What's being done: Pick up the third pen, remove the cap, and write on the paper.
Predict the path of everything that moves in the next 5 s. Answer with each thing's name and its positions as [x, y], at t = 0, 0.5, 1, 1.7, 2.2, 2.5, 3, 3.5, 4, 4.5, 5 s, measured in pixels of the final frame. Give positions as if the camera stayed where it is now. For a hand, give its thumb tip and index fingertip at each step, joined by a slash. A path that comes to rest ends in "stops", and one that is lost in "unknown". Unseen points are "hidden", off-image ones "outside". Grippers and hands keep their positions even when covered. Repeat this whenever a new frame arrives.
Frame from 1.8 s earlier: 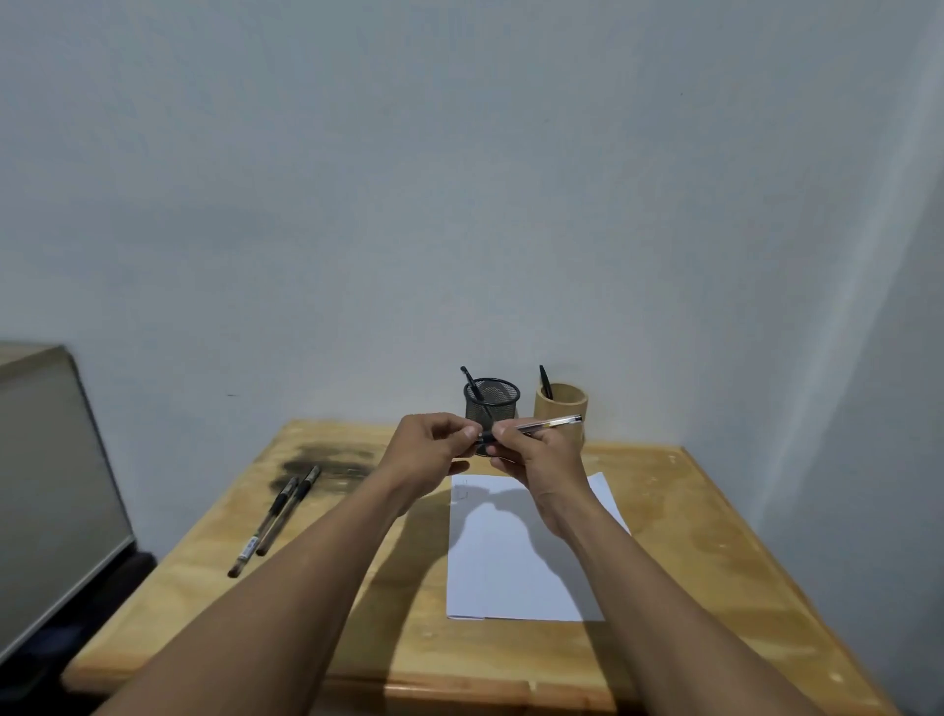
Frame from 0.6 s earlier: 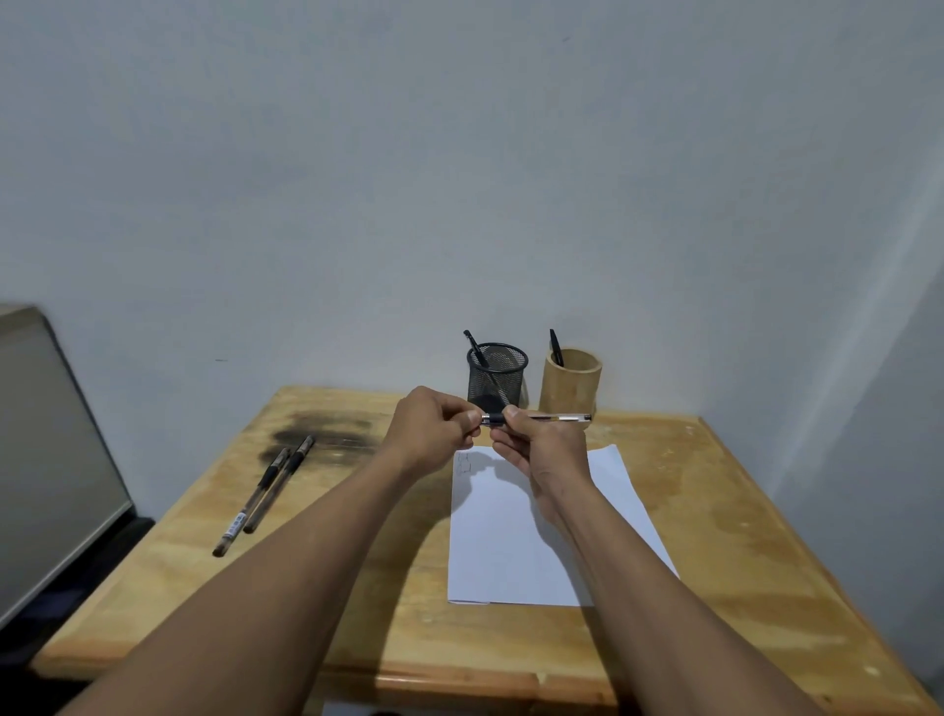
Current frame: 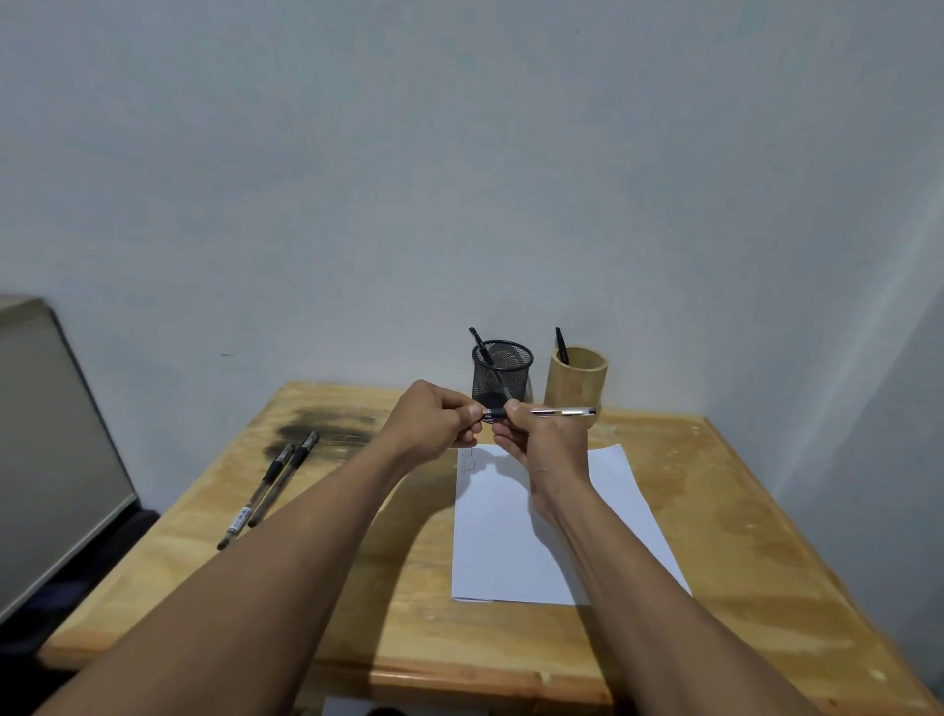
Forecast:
black gel pen: [541, 412] [538, 409] [533, 407] [566, 416] [544, 438] [540, 440] [518, 432] [507, 450] [509, 451] [512, 449] [517, 448]
clear pen cap with black clip: [484, 415] [482, 414] [475, 412] [455, 427] [473, 440] stops
left hand: [472, 409]/[479, 424] [471, 410]/[477, 426] [468, 406]/[474, 423] [441, 418]/[449, 427] [464, 424]/[464, 430] [453, 415]/[453, 416] [458, 481]/[457, 450] [460, 489]/[457, 449] stops
right hand: [508, 406]/[505, 410] [506, 404]/[503, 408] [503, 404]/[500, 410] [540, 411]/[532, 420] [517, 433]/[511, 446] [514, 432]/[508, 446] [490, 433]/[486, 449] [481, 454]/[484, 461] [481, 457]/[486, 461] [485, 455]/[490, 460] [489, 454]/[496, 460]

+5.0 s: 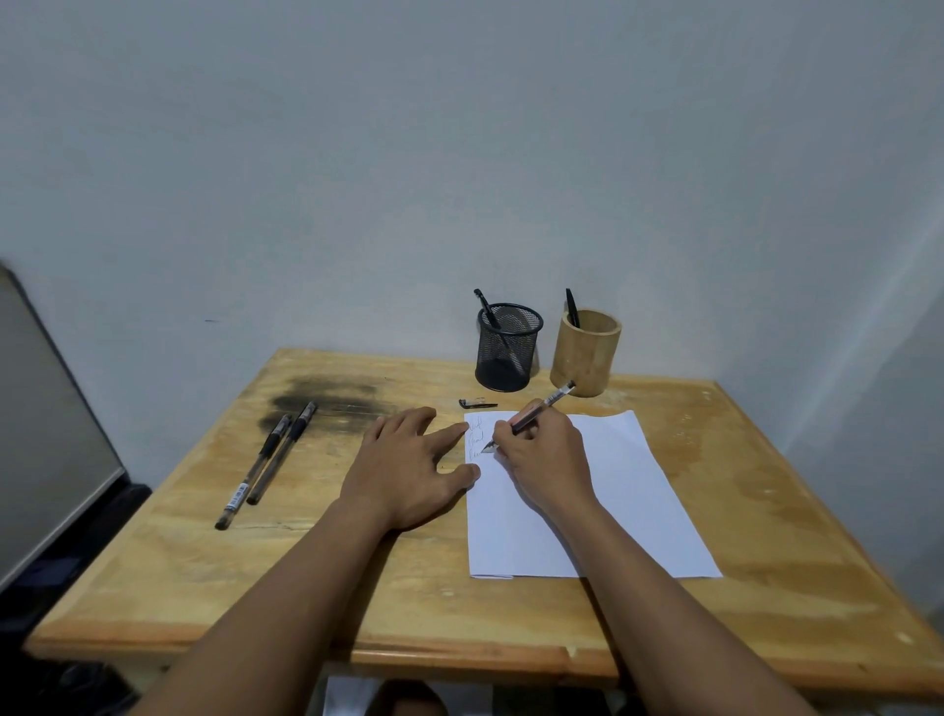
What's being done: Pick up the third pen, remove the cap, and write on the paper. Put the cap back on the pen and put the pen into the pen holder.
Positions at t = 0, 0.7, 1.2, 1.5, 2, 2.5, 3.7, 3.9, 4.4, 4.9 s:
black gel pen: [529, 416] [533, 415] [560, 380] [563, 378] [574, 378] [600, 372] [554, 364] [558, 359] [556, 274] [505, 330]
clear pen cap with black clip: [478, 404] [478, 404] [478, 404] [478, 404] [500, 385] [532, 372] [505, 356] [525, 348] [576, 227] [497, 292]
left hand: [473, 463]/[465, 418] [473, 463]/[464, 418] [460, 392]/[457, 387] [464, 389]/[465, 396] [482, 380]/[488, 384] [519, 371]/[526, 370] [497, 352]/[505, 352] [513, 340]/[522, 339] [519, 353]/[472, 313] [517, 362]/[489, 328]
right hand: [500, 423]/[507, 429] [504, 422]/[509, 433] [532, 376]/[526, 390] [539, 376]/[531, 384] [547, 373]/[545, 373] [567, 365]/[564, 363] [574, 355]/[589, 342] [552, 361]/[544, 348] [559, 264]/[562, 259] [516, 294]/[521, 287]

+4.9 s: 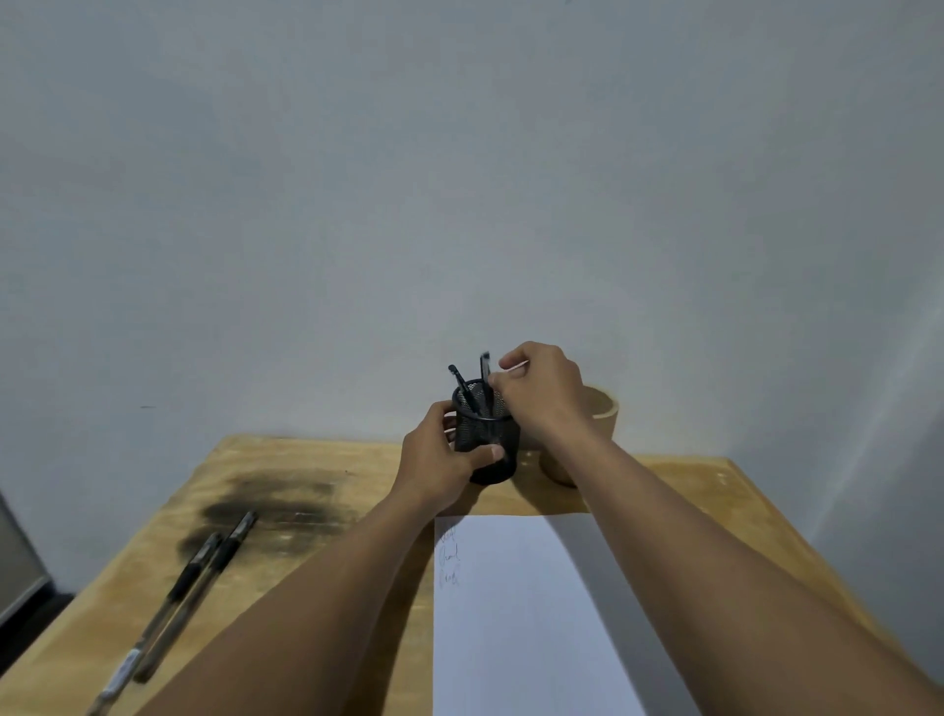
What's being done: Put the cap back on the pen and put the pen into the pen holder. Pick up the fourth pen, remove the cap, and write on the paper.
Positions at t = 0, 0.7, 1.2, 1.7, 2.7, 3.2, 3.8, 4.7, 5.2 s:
black gel pen: [198, 595] [198, 595] [198, 595] [200, 613] [388, 496] [539, 499] [532, 505] [533, 543] [524, 546]
clear pen cap with black clip: [243, 526] [243, 526] [243, 526] [286, 534] [391, 555] [461, 509] [456, 504] [415, 526] [437, 502]
left hand: [499, 452]/[467, 410] [358, 491]/[329, 444] [174, 636]/[137, 584] [174, 636]/[166, 623] [339, 513]/[319, 471] [444, 524]/[452, 529] [437, 506]/[448, 530] [406, 525]/[405, 521] [425, 492]/[420, 481]
right hand: [495, 373]/[501, 364] [411, 415]/[409, 402] [226, 592]/[200, 551] [231, 576]/[220, 579] [388, 530]/[383, 527] [493, 509]/[483, 515] [490, 504]/[484, 508] [495, 542]/[491, 556] [493, 546]/[489, 560]

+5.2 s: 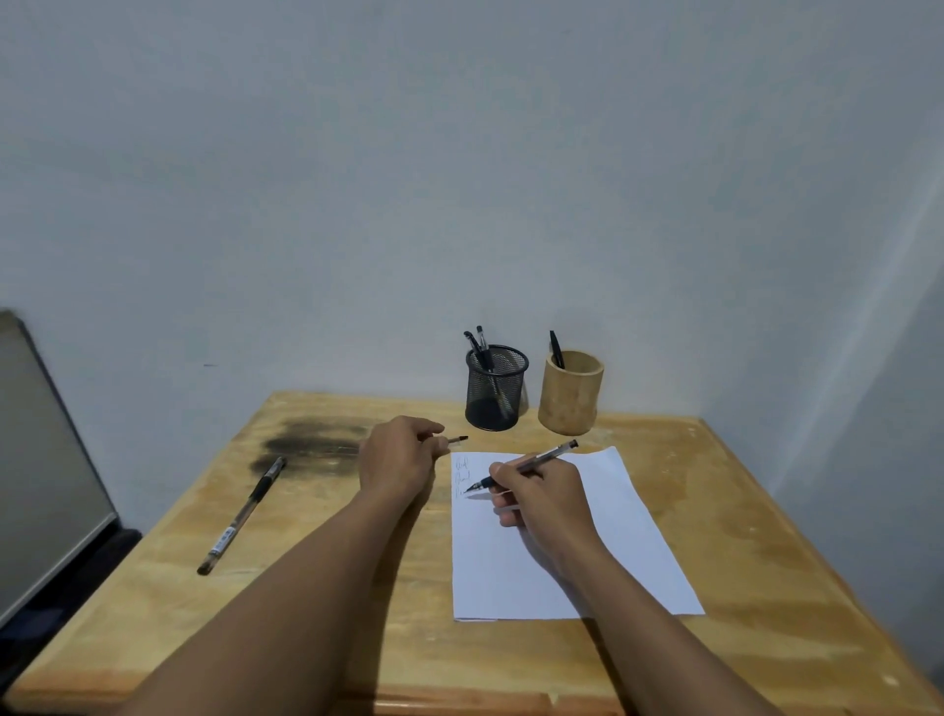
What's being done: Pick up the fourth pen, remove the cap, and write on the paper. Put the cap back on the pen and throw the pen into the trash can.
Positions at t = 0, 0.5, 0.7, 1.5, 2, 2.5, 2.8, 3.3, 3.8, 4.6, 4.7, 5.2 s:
black gel pen: [522, 466] [514, 456] [510, 467] [508, 470] [516, 468] [533, 456] [562, 431] [567, 419] [588, 411] [567, 404] [567, 403] [783, 455]
clear pen cap with black clip: [453, 440] [448, 443] [448, 443] [448, 443] [448, 443] [448, 443] [456, 440] [479, 422] [520, 414] [515, 403] [527, 401] [713, 427]
left hand: [443, 431]/[439, 424] [453, 506]/[450, 470] [457, 522]/[452, 472] [458, 526]/[449, 472] [457, 526]/[451, 472] [453, 497]/[448, 465] [445, 432]/[443, 430] [474, 431]/[478, 426] [517, 418]/[522, 415] [510, 402]/[516, 402] [518, 400]/[524, 399] [705, 446]/[676, 411]
right hand: [497, 466]/[494, 476] [486, 454]/[481, 468] [476, 473]/[479, 489] [475, 478]/[481, 489] [486, 477]/[489, 487] [499, 456]/[503, 465] [534, 428]/[522, 438] [536, 416]/[536, 417] [552, 412]/[554, 408] [565, 402]/[585, 362] [571, 405]/[561, 394] [776, 453]/[764, 449]

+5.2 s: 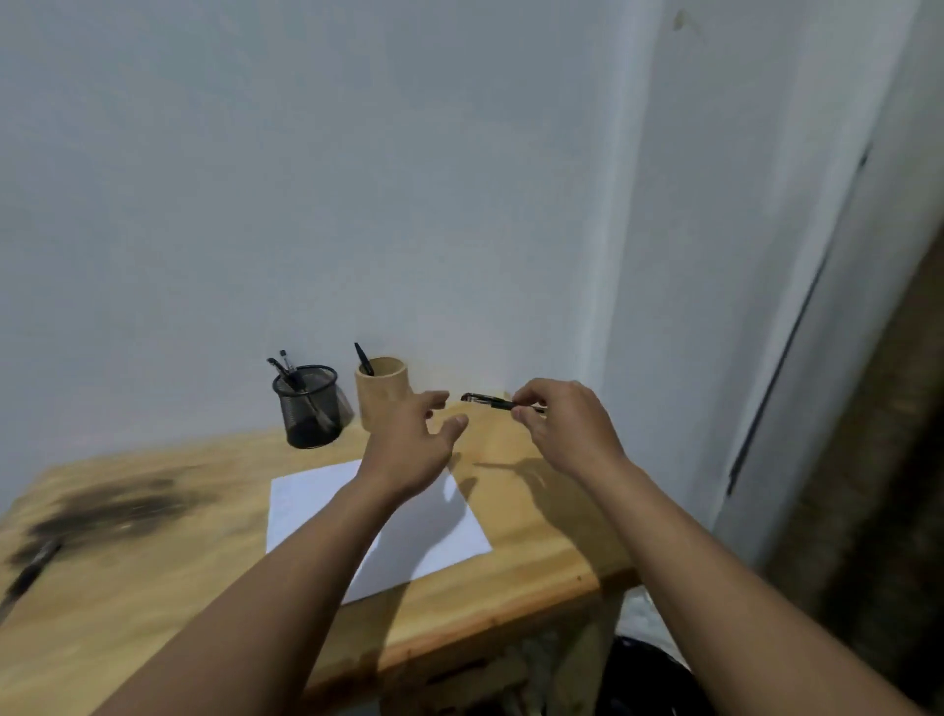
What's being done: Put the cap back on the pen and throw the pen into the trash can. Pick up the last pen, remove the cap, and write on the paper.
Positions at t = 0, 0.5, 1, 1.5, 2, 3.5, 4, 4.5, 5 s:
black gel pen: [516, 406] [678, 508] [680, 631] [671, 684] hidden hidden hidden hidden hidden
black gel pen: [18, 590] [18, 590] [18, 590] [18, 590] [18, 590] [18, 590] outside [207, 422] [295, 409]
clear pen cap with black clip: [475, 397] [637, 487] [649, 606] [649, 662] hidden hidden hidden hidden hidden
clear pen cap with black clip: [47, 552] [47, 552] [47, 552] [47, 552] [47, 552] [47, 552] [118, 516] [188, 481] [236, 434]
left hand: [464, 413]/[448, 391] [620, 518]/[588, 488] [624, 522]/[591, 471] [627, 521]/[595, 475] [629, 525]/[588, 482] outside outside [127, 472]/[138, 474] [218, 435]/[231, 444]
right hand: [517, 406]/[512, 405] [674, 506]/[670, 507] [680, 627]/[676, 631] [675, 670]/[681, 678] [675, 559]/[685, 543] [84, 558]/[88, 534] [41, 571]/[54, 582] [200, 446]/[202, 448] [259, 427]/[258, 425]

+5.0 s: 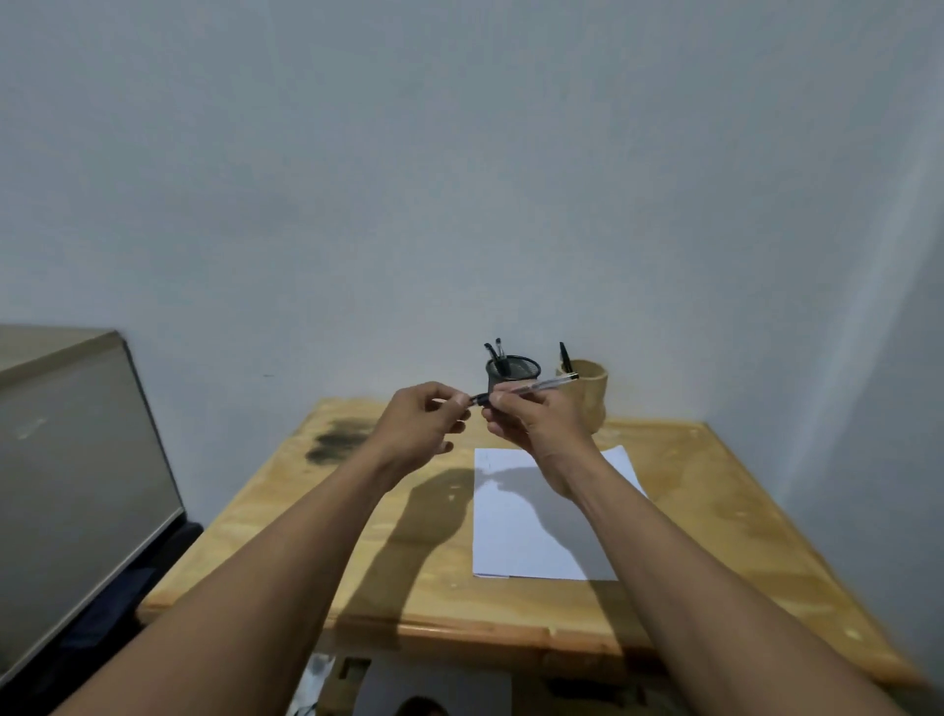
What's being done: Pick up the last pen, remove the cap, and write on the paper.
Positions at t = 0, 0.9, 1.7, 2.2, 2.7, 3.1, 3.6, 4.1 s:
black gel pen: [524, 390] [528, 397] [534, 442] [529, 442] [526, 448] [520, 452] [526, 449] [538, 435]
clear pen cap with black clip: [472, 400] [476, 403] [470, 435] stops
left hand: [461, 397]/[469, 407] [471, 404]/[472, 410] [465, 425]/[462, 433] [461, 477]/[457, 459] [470, 493]/[473, 462] [477, 500]/[476, 466] [476, 499]/[474, 468] [471, 482]/[467, 461]
right hand: [492, 399]/[491, 397] [493, 400]/[493, 403] [509, 439]/[510, 448] [501, 448]/[496, 454] [502, 457]/[504, 470] [494, 463]/[502, 474] [499, 465]/[508, 475] [511, 445]/[516, 459]

